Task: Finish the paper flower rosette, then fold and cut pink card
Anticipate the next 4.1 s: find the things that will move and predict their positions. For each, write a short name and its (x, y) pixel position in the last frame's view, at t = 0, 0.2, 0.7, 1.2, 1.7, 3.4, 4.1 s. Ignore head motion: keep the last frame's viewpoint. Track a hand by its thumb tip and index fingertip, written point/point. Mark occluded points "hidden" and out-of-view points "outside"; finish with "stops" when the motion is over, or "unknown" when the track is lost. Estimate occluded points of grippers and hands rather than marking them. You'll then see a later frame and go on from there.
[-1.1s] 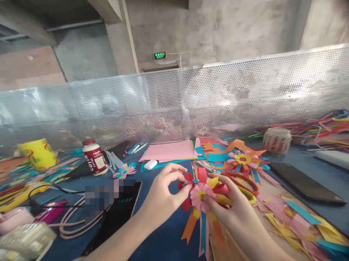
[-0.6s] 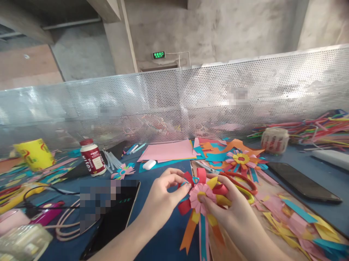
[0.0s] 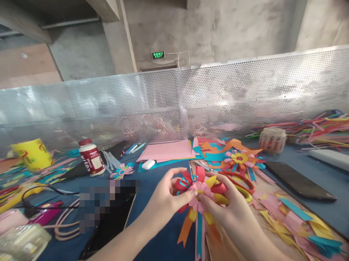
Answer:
pink paper flower rosette with ribbon tails: (200, 195) (197, 193) (191, 189) (193, 190) (194, 185) (183, 172) (180, 173)
left hand: (197, 189)/(188, 172) (191, 181)/(185, 173) (185, 177)/(177, 163) (187, 179)/(179, 163) (192, 186)/(184, 167) (180, 178)/(179, 172) (178, 178)/(177, 174)
right hand: (200, 190)/(205, 177) (201, 186)/(205, 177) (200, 183)/(198, 185) (204, 181)/(203, 191) (203, 179)/(198, 185) (199, 166)/(189, 176) (295, 167)/(292, 169)

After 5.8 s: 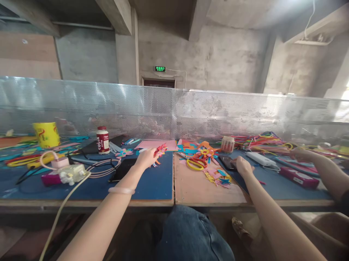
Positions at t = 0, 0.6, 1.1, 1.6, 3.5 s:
pink paper flower rosette with ribbon tails: (159, 152) (160, 152) (159, 152) (159, 151) (173, 146)
left hand: (159, 154)/(157, 153) (159, 154)/(157, 154) (158, 154)/(156, 154) (157, 154)/(156, 154) (171, 147)/(169, 150)
right hand: (238, 159)/(232, 161) (241, 158)/(234, 159) (243, 161)/(239, 164) (245, 161)/(238, 166) (229, 161)/(232, 163)

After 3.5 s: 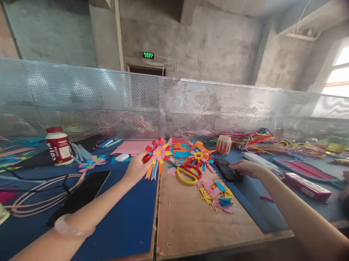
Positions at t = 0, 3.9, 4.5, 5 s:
pink paper flower rosette with ribbon tails: (158, 154) (143, 198) (141, 197) (147, 202)
left hand: (155, 157)/(153, 160) (136, 203)/(140, 194) (134, 205)/(138, 195) (137, 212)/(143, 198)

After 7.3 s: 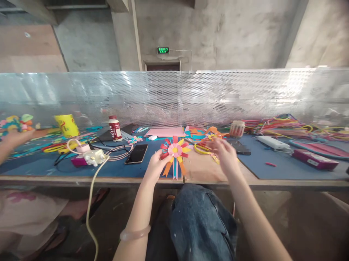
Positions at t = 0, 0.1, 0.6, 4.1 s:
right hand: (219, 139)/(214, 138) (243, 132)/(235, 132) (253, 138)/(246, 144) (187, 133)/(183, 131)

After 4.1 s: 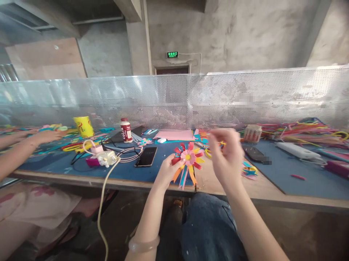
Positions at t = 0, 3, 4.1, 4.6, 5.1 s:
pink paper flower rosette with ribbon tails: (188, 159) (191, 165) (187, 156) (186, 145) (187, 149)
left hand: (185, 160)/(184, 156) (167, 152)/(171, 145) (185, 148)/(183, 146) (161, 138)/(159, 141) (155, 152)/(149, 150)
right hand: (203, 138)/(198, 136) (192, 158)/(197, 158) (189, 152)/(191, 148) (188, 142)/(192, 139) (188, 145)/(191, 144)

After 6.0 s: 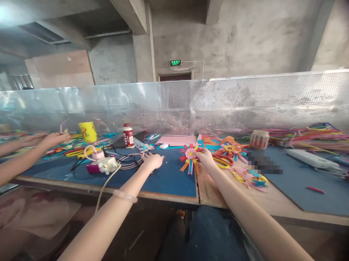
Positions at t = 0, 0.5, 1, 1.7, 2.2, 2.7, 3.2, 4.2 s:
pink paper flower rosette with ribbon tails: (190, 154) (194, 154) (192, 150) (192, 148) (192, 148) (192, 146) (192, 143) (185, 139)
left hand: (166, 156)/(161, 155) (191, 177)/(192, 174) (192, 147)/(191, 147) (190, 149)/(189, 147) (191, 151)/(191, 150) (191, 151)/(192, 149) (192, 150)/(193, 146) (185, 143)/(187, 142)
right hand: (193, 152)/(195, 151) (196, 151)/(199, 151) (195, 147)/(201, 142) (194, 149)/(195, 150) (197, 145)/(197, 149) (195, 148)/(195, 148) (195, 146)/(194, 148) (234, 149)/(238, 149)

